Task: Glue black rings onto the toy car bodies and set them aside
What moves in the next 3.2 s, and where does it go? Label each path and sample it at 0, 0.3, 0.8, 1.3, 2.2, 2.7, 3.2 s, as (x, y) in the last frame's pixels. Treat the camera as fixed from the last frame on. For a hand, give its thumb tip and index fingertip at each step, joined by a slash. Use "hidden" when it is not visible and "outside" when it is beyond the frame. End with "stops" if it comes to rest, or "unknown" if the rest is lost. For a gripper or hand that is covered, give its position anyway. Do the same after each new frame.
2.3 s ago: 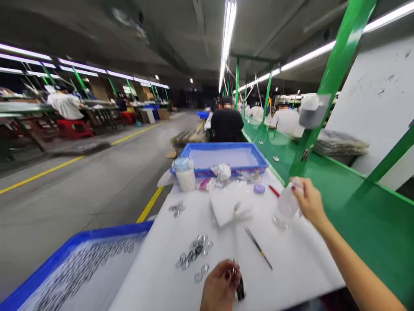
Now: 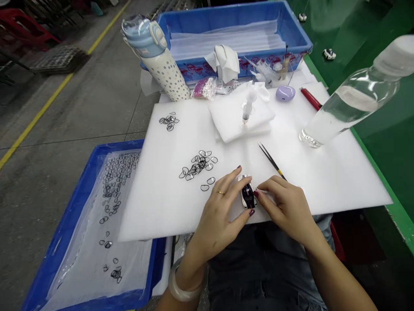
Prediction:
black and white toy car body: (248, 194) (251, 195) (254, 194) (252, 194) outside hidden hidden
white wiping cloth: hidden (297, 191) (319, 166) (326, 167) stops
left hand: (247, 203)/(253, 181) (254, 203)/(248, 180) (246, 195)/(247, 181) (244, 195)/(249, 181) (238, 205)/(243, 203) unknown
right hand: (258, 191)/(258, 195) (265, 202)/(258, 198) (303, 177)/(298, 166) (268, 205)/(260, 197) outside unknown

